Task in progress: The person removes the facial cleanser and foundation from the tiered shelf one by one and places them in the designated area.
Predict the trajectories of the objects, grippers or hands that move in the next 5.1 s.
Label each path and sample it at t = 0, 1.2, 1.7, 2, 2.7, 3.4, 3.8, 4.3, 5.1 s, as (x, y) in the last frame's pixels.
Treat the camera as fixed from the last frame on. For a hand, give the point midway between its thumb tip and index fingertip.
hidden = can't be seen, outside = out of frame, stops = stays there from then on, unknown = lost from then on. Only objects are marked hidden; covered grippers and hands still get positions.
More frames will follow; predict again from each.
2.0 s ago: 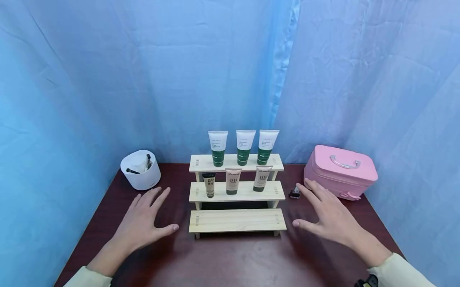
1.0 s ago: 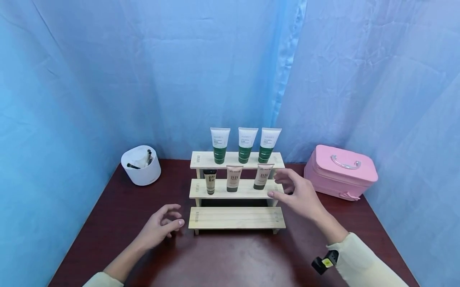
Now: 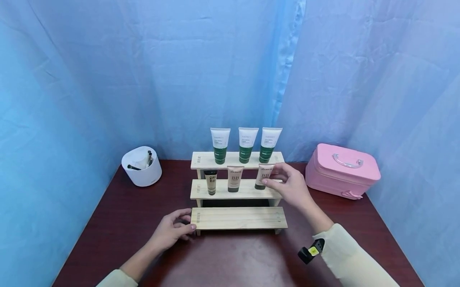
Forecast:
beige BB cream tube with black cap: (263, 176) (278, 179) (308, 197) (312, 206) (309, 219) (307, 220) (308, 221) (309, 222) (308, 215)
right hand: (269, 175) (281, 174) (312, 190) (314, 199) (313, 212) (311, 213) (312, 214) (313, 216) (289, 196)

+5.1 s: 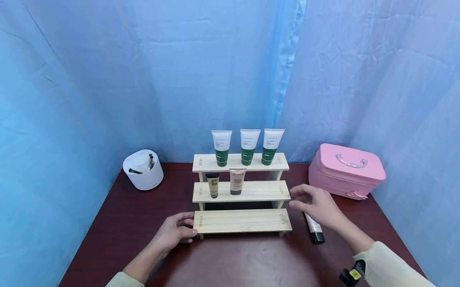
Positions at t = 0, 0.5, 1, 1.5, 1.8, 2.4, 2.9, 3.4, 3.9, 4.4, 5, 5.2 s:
pink BB cream tube with black cap: (236, 181) (236, 181) (236, 181) (236, 181) (236, 181) (237, 182) (238, 181) (266, 180) (303, 195) (322, 210) (329, 218) (329, 220)
right hand: (292, 198) (265, 187) (249, 182) (246, 181) (245, 180) (243, 182) (244, 180) (268, 176) (307, 187) (325, 201) (331, 210) (332, 213)

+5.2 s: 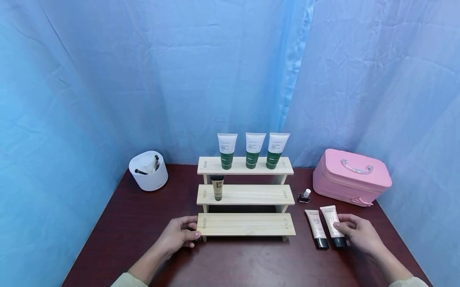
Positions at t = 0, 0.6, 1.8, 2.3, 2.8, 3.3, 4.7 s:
right hand: (336, 218) (337, 221) (338, 222) (340, 219) (301, 192) (249, 185) (224, 186)

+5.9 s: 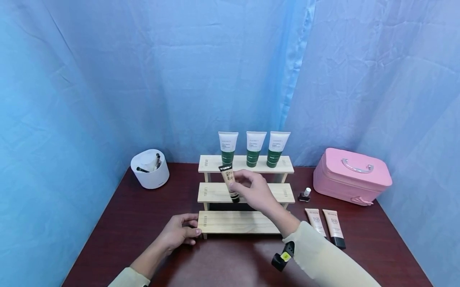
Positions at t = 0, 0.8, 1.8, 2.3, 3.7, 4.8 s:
small beige and black foundation tube: (231, 183) (304, 197) (352, 230) stops
right hand: (233, 180) (307, 192) (355, 220) (356, 224) (352, 224) (297, 155)

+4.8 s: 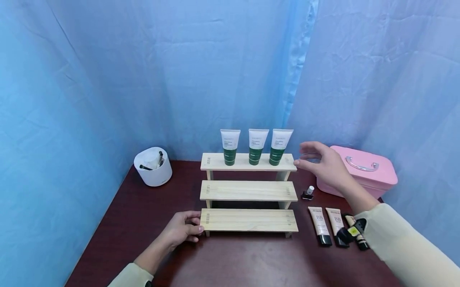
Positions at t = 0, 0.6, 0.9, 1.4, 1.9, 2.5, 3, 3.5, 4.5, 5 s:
white and green facial cleanser tube: (279, 147) (279, 147) (279, 147) (279, 147) (285, 147) (317, 188) (325, 239) (319, 260) (316, 265) (315, 266)
right hand: (300, 153) (288, 149) (284, 149) (282, 150) (286, 150) (319, 189) (331, 236) (325, 254) (321, 261) (320, 261)

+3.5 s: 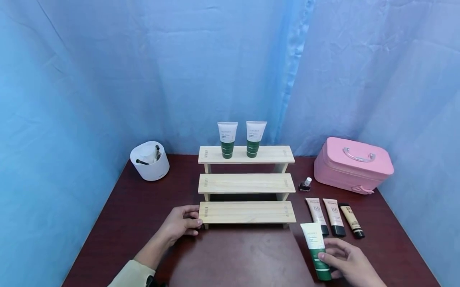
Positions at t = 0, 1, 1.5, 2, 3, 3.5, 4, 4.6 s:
right hand: (323, 245) (318, 251) (318, 252) (319, 243) (271, 149) (265, 142) (261, 141) (259, 141)

